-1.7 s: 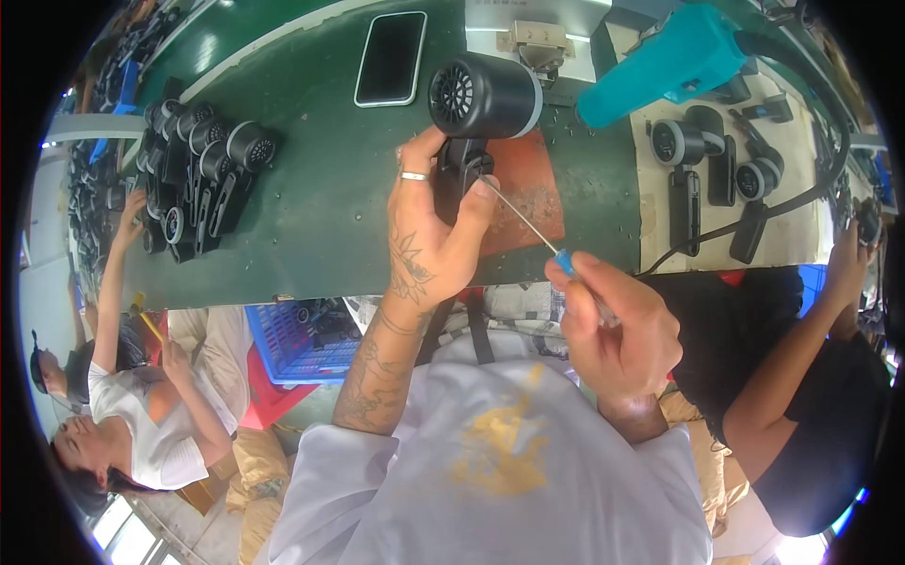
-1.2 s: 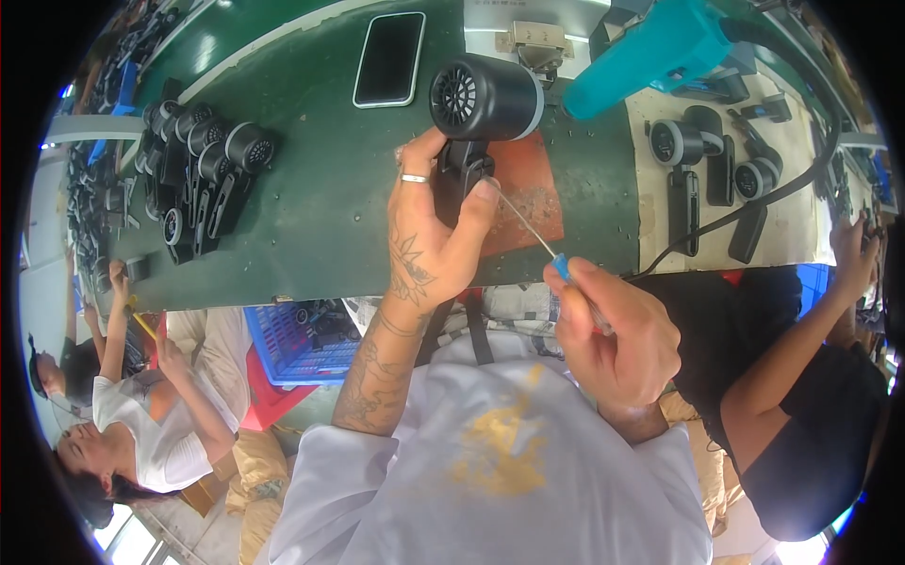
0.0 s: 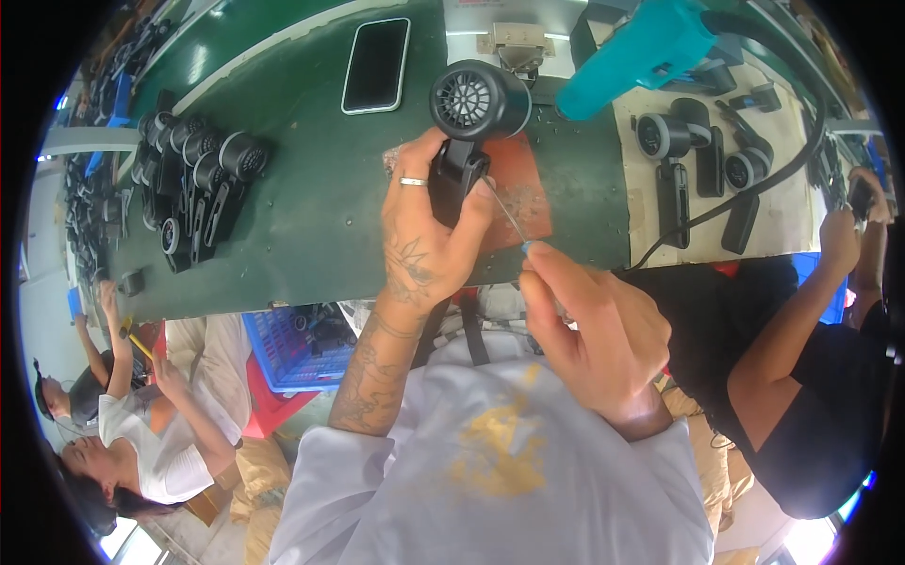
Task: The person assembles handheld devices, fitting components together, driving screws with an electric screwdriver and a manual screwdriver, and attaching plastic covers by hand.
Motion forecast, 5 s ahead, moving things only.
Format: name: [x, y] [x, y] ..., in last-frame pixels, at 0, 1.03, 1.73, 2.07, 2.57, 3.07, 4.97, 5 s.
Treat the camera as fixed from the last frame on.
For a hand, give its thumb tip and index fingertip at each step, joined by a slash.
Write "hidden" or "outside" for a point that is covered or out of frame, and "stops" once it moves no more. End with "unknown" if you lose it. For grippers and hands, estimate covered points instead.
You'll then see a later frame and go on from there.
small blue-handled manual screwdriver: [525, 246] [590, 225] [553, 203] stops
teal electric screwdriver: [636, 59] [636, 59] [666, 83] [753, 187] [659, 127] [632, 125] [740, 376] [742, 375]
black handheld fan: [468, 134] [468, 138] [504, 176] [545, 169] [545, 176] [545, 177] hidden hidden
black handheld fan: [670, 162] [670, 162] [670, 162] [670, 162] hidden hidden [678, 144] [679, 144]
left hand: [470, 185]/[446, 132] [478, 186]/[441, 148] [479, 199]/[472, 163] [507, 195]/[516, 160] [515, 224]/[533, 171] [513, 225]/[534, 174] [688, 198]/[660, 163] [684, 192]/[657, 159]
right hand: [532, 274]/[553, 242] [576, 257]/[586, 231] [608, 99]/[636, 55] [777, 180]/[701, 118] [646, 144]/[605, 87] [622, 133]/[580, 109] [709, 408]/[672, 311] [709, 409]/[674, 312]

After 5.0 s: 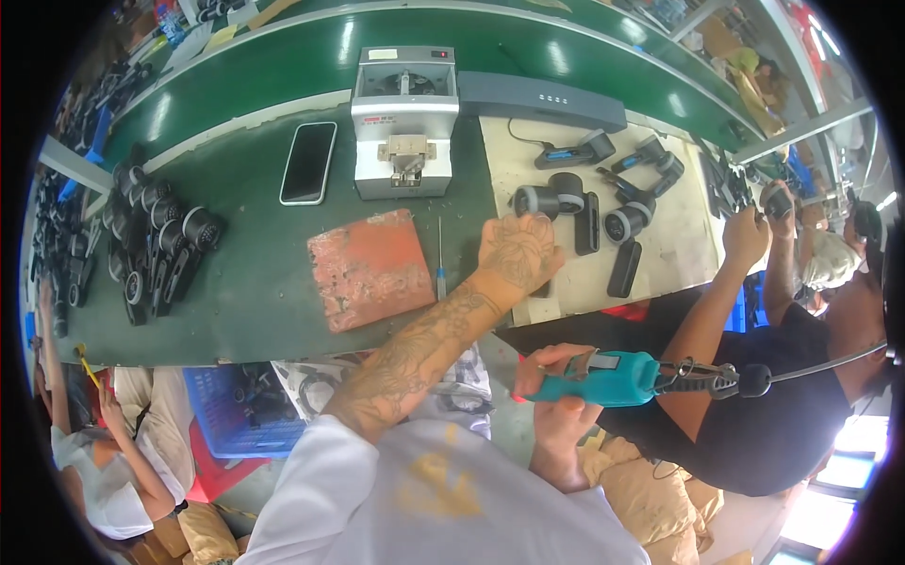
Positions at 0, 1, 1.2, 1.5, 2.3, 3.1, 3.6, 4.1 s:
teal electric screwdriver: [597, 381] [448, 101] [449, 101] [465, 140] [466, 132] [478, 175] [468, 175] [547, 258]
black handheld fan: [544, 215] [402, 241] [403, 239] [400, 241] [396, 240] [400, 238] [405, 240] [376, 270]
left hand: [564, 254]/[539, 231] [416, 256]/[409, 223] [421, 254]/[414, 219] [419, 254]/[411, 219] [415, 251]/[409, 224] [403, 243]/[407, 221] [411, 252]/[411, 222] [390, 283]/[378, 254]
right hand: [575, 415]/[543, 349] [419, 103]/[419, 98] [424, 100]/[419, 104] [442, 135]/[430, 141] [439, 120]/[424, 132] [452, 165]/[437, 165] [443, 173]/[434, 185] [577, 258]/[517, 225]

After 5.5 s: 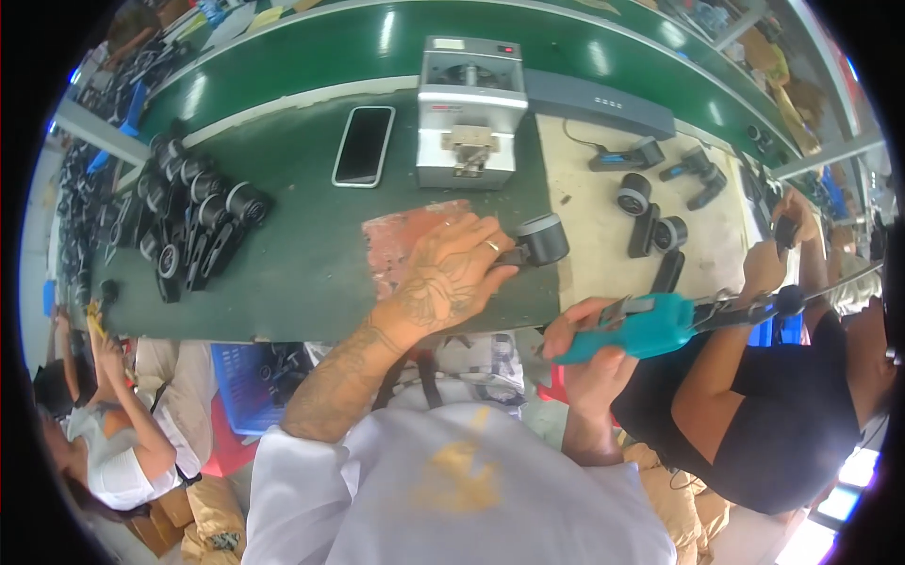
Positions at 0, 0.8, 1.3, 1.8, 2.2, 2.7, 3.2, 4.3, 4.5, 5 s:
teal electric screwdriver: [625, 329] [517, 96] [537, 136] [542, 137] [520, 101] [546, 136] [536, 146] [557, 138] [550, 164] [546, 180]
black handheld fan: [520, 250] [454, 233] stops
left hand: [508, 270]/[503, 248] [473, 249]/[467, 212] [471, 244]/[463, 212] [470, 246]/[463, 211] [473, 245]/[463, 213] [471, 247]/[465, 209] [473, 246]/[463, 215] [460, 234]/[464, 212] stops
right hand: [616, 361]/[570, 302] [482, 91]/[473, 97] [510, 126]/[488, 132] [513, 124]/[496, 127] [486, 96]/[476, 99] [522, 121]/[496, 128] [508, 141]/[492, 150] [533, 120]/[506, 128] [522, 157]/[501, 155] [515, 181]/[501, 182]

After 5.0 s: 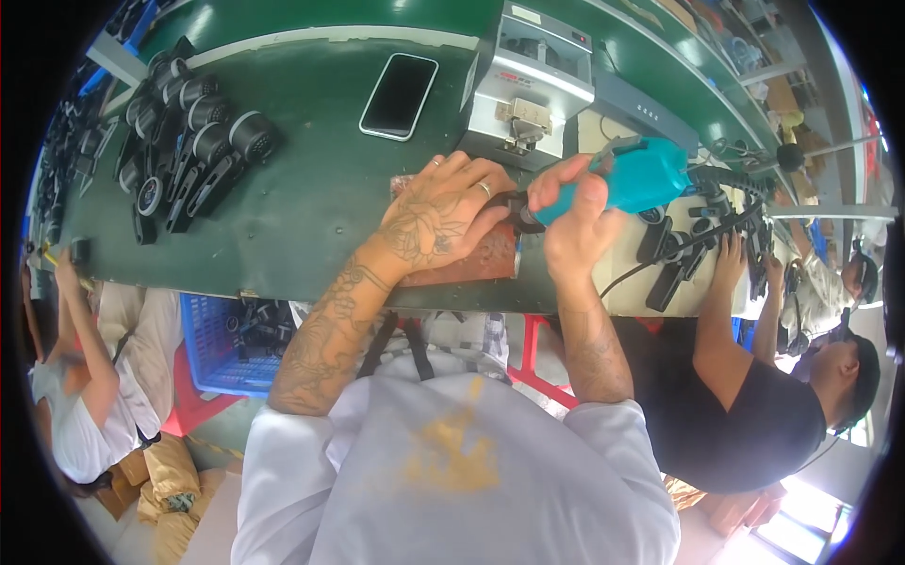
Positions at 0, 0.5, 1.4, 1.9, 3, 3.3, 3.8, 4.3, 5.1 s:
teal electric screwdriver: [617, 182] [667, 290] [659, 289] [662, 351] [684, 259] [643, 197] [640, 195] [640, 197] [624, 102]
black handheld fan: [511, 208] [446, 207] hidden hidden hidden hidden hidden hidden hidden
black handheld fan: [656, 169] [656, 169] [656, 169] [656, 169] [535, 226] [522, 231] [524, 234] [522, 236] [508, 220]
left hand: [502, 215]/[504, 194] [425, 238]/[414, 210] [503, 309]/[508, 307] [640, 94]/[622, 81] [507, 240]/[515, 213] [503, 244]/[501, 217] [507, 246]/[503, 227] [510, 251]/[502, 231] [497, 229]/[504, 196]
right hand: [594, 177]/[563, 171] [703, 308]/[638, 253] [702, 316]/[620, 258] [659, 382]/[615, 319] [697, 278]/[636, 207] [636, 206]/[584, 153] [645, 202]/[584, 158] [630, 202]/[579, 159] [606, 83]/[572, 75]

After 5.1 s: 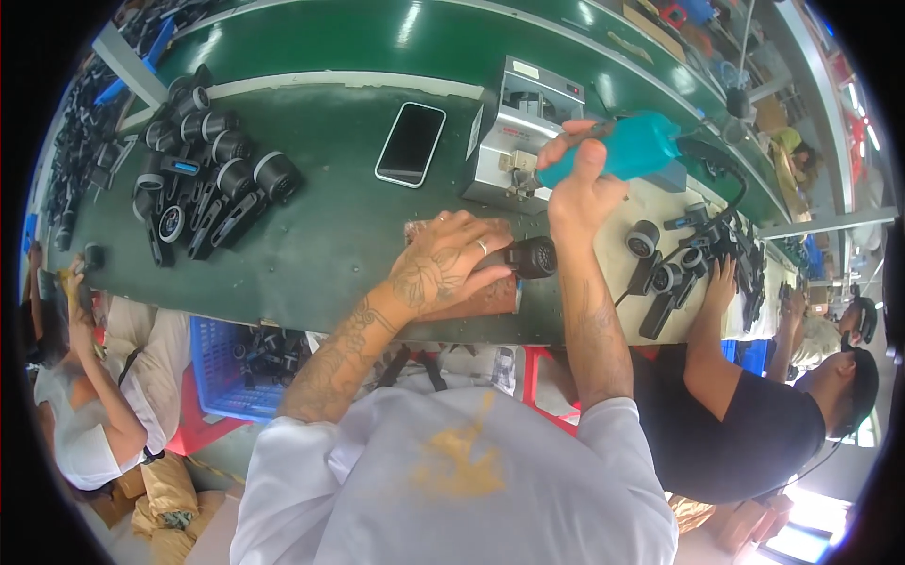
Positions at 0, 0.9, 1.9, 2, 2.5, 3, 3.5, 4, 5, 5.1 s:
teal electric screwdriver: [612, 153] [595, 193] [594, 152] [599, 159] [605, 218] [594, 217] [636, 344] [636, 348] [657, 364] [658, 360]
black handheld fan: [511, 258] [510, 248] [505, 245] [505, 245] [510, 248] [499, 242] [195, 138] hidden hidden hidden
black handheld fan: [645, 253] [645, 253] [645, 253] [645, 253] [645, 253] [645, 253] [645, 253] [645, 253] [609, 257] [609, 258]
left hand: [501, 266]/[507, 236] [503, 261]/[503, 230] [494, 253]/[506, 226] [492, 253]/[504, 226] [495, 257]/[503, 231] [493, 257]/[495, 228] [211, 158]/[196, 147] [468, 328]/[488, 260] [588, 272]/[600, 240] [587, 271]/[600, 239]
right hand: [595, 138]/[568, 128] [573, 188]/[548, 181] [576, 142]/[554, 140] [584, 147]/[557, 145] [592, 214]/[558, 197] [578, 219]/[551, 209] [645, 359]/[604, 317] [631, 375]/[592, 317] [644, 386]/[624, 336] [645, 380]/[626, 331]

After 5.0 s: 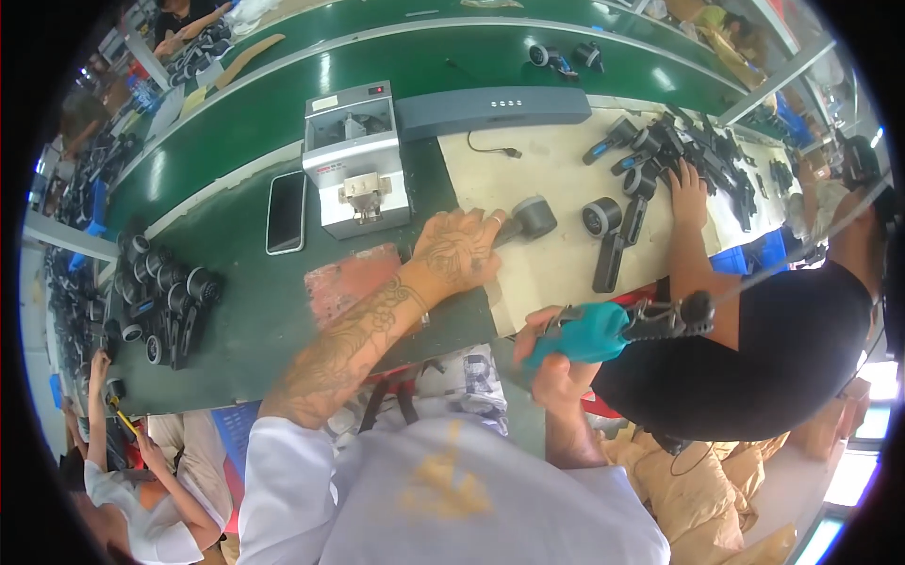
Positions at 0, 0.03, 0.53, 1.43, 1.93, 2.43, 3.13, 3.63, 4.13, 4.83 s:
teal electric screwdriver: [580, 336] [579, 331] [535, 283] [384, 141] [375, 152] [412, 193] [389, 145] [382, 158] [427, 208] [471, 247]
black handheld fan: [515, 227] [514, 229] [454, 267] [398, 287] [391, 281] [392, 283] [392, 270] [387, 271] [396, 268] hidden
left hand: [499, 253]/[501, 215] [497, 253]/[498, 214] [442, 288]/[434, 262] [401, 297]/[390, 266] [400, 295]/[388, 261] [400, 296]/[388, 262] [392, 285]/[385, 254] [382, 284]/[381, 257] [389, 283]/[388, 254] [374, 331]/[362, 302]
right hand: [553, 373]/[535, 314] [552, 366]/[535, 308] [503, 297]/[499, 273] [345, 151]/[355, 142] [343, 160]/[351, 165] [378, 198]/[383, 196] [352, 148]/[356, 150] [344, 163]/[352, 167] [391, 221]/[394, 212] [417, 262]/[403, 270]

